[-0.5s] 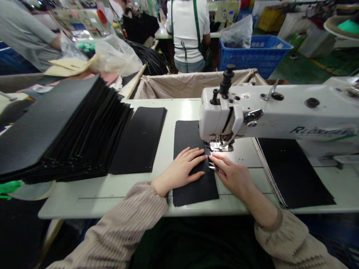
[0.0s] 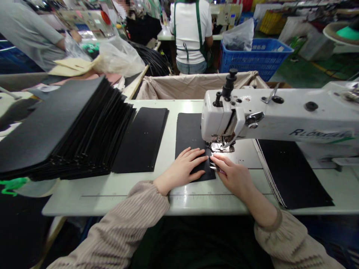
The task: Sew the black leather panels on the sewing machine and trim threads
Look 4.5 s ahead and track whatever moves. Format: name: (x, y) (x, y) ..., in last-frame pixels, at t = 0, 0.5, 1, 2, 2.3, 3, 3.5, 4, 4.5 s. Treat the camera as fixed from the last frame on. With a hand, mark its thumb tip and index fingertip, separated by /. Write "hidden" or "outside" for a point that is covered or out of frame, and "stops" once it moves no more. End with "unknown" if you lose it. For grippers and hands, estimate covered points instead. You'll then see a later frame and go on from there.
black leather panel: (195, 143) (194, 134) (193, 124) (194, 123) (192, 124) (168, 186) (200, 192) (202, 196) (200, 196)
thread snips: (216, 167) (216, 167) (217, 167) (217, 168) (217, 166) (232, 177) (279, 219) (266, 230) (257, 224)
left hand: (204, 172)/(210, 158) (204, 170)/(209, 157) (205, 164)/(207, 150) (204, 162)/(207, 149) (203, 161)/(207, 149) (190, 200)/(185, 178) (218, 219)/(224, 205) (250, 220)/(249, 220) (248, 224)/(249, 223)
right hand: (219, 169)/(211, 157) (220, 169)/(212, 158) (220, 169)/(212, 157) (220, 169)/(211, 158) (220, 169)/(212, 158) (231, 180)/(225, 170) (270, 219)/(263, 212) (263, 232)/(260, 225) (255, 229)/(254, 227)

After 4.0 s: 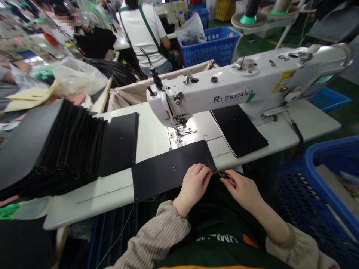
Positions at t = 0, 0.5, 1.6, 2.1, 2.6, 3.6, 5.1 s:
black leather panel: (173, 169) (172, 169) (178, 187) (170, 185) (124, 174) (19, 150) (19, 150)
black leather panel: (238, 130) (238, 130) (238, 130) (238, 130) (238, 130) (173, 191) (178, 177)
thread snips: (226, 178) (219, 176) (217, 150) (217, 151) (242, 147) (185, 171) (185, 148)
left hand: (211, 174)/(212, 175) (210, 177)/(211, 176) (112, 194)/(116, 183) (99, 182)/(109, 173) unknown
right hand: (223, 179)/(223, 176) (217, 179)/(218, 179) (208, 155)/(209, 153) (208, 156)/(208, 155) (243, 151)/(237, 141) (182, 175)/(170, 173) (188, 148)/(180, 141)

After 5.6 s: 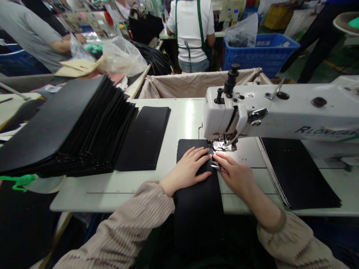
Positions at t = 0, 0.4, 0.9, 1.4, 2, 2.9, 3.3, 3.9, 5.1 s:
black leather panel: (198, 190) (197, 176) (197, 159) (197, 145) (195, 133) (195, 123) (195, 122) (195, 123) (201, 190)
thread snips: (218, 166) (218, 166) (218, 167) (219, 167) (218, 167) (219, 167) (220, 167) (222, 165) (281, 228)
left hand: (210, 174)/(214, 157) (210, 174)/(213, 157) (209, 173)/(214, 158) (208, 172)/(213, 157) (208, 169)/(212, 157) (209, 163)/(210, 148) (210, 163)/(210, 147) (208, 155)/(204, 139) (253, 211)/(248, 208)
right hand: (222, 167)/(214, 156) (222, 168)/(214, 156) (222, 167)/(213, 156) (222, 168)/(213, 156) (222, 168)/(214, 156) (223, 168)/(214, 157) (222, 167)/(214, 157) (224, 167)/(216, 156) (276, 230)/(272, 223)

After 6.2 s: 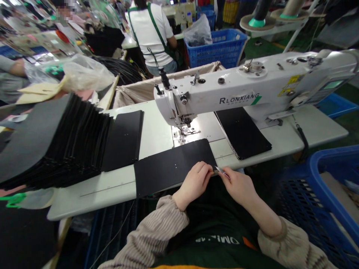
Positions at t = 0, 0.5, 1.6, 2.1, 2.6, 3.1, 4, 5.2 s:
black leather panel: (175, 166) (173, 168) outside (26, 138) stops
black leather panel: (242, 133) (242, 133) (242, 133) (243, 134) (183, 190) (173, 179) (176, 175) (176, 174)
thread snips: (221, 172) (217, 167) (245, 152) (251, 159) (192, 174) (188, 147) stops
left hand: (211, 173)/(212, 175) (140, 195)/(148, 186) outside (48, 158)/(34, 145) (190, 173)/(192, 156) (175, 158)/(176, 143) (180, 154)/(181, 141) (180, 154)/(181, 141)
right hand: (221, 173)/(224, 177) (214, 168)/(210, 165) (237, 154)/(236, 147) (250, 162)/(242, 153) (180, 179)/(176, 176) (189, 148)/(183, 141) stops

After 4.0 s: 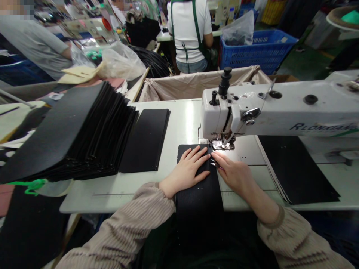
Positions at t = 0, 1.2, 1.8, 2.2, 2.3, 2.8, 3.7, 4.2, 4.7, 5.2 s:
black leather panel: (199, 196) (199, 194) (200, 187) (197, 174) (197, 171) (197, 156) (194, 134) (194, 124) stops

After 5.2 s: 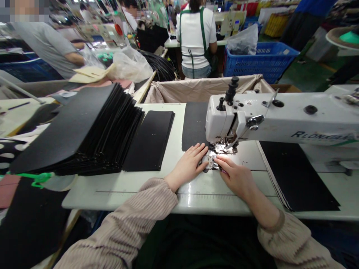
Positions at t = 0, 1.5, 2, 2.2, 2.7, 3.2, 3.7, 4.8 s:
black leather panel: (198, 126) (203, 193) (206, 191) (207, 191) (206, 191) (205, 194) (199, 199) (3, 46)
thread snips: (219, 167) (274, 208) (270, 224) (260, 218) (262, 220) (264, 214) (271, 212) (297, 205)
left hand: (208, 163)/(210, 149) (204, 221)/(215, 206) (253, 215)/(251, 215) (251, 212)/(248, 213) (253, 215)/(248, 214) (249, 238)/(241, 235) (149, 215)/(154, 206) (3, 134)/(31, 113)
right hand: (223, 170)/(214, 160) (266, 208)/(259, 197) (268, 229)/(266, 225) (262, 228)/(260, 224) (264, 228)/(261, 226) (266, 221)/(264, 224) (261, 210)/(252, 202) (286, 210)/(285, 188)

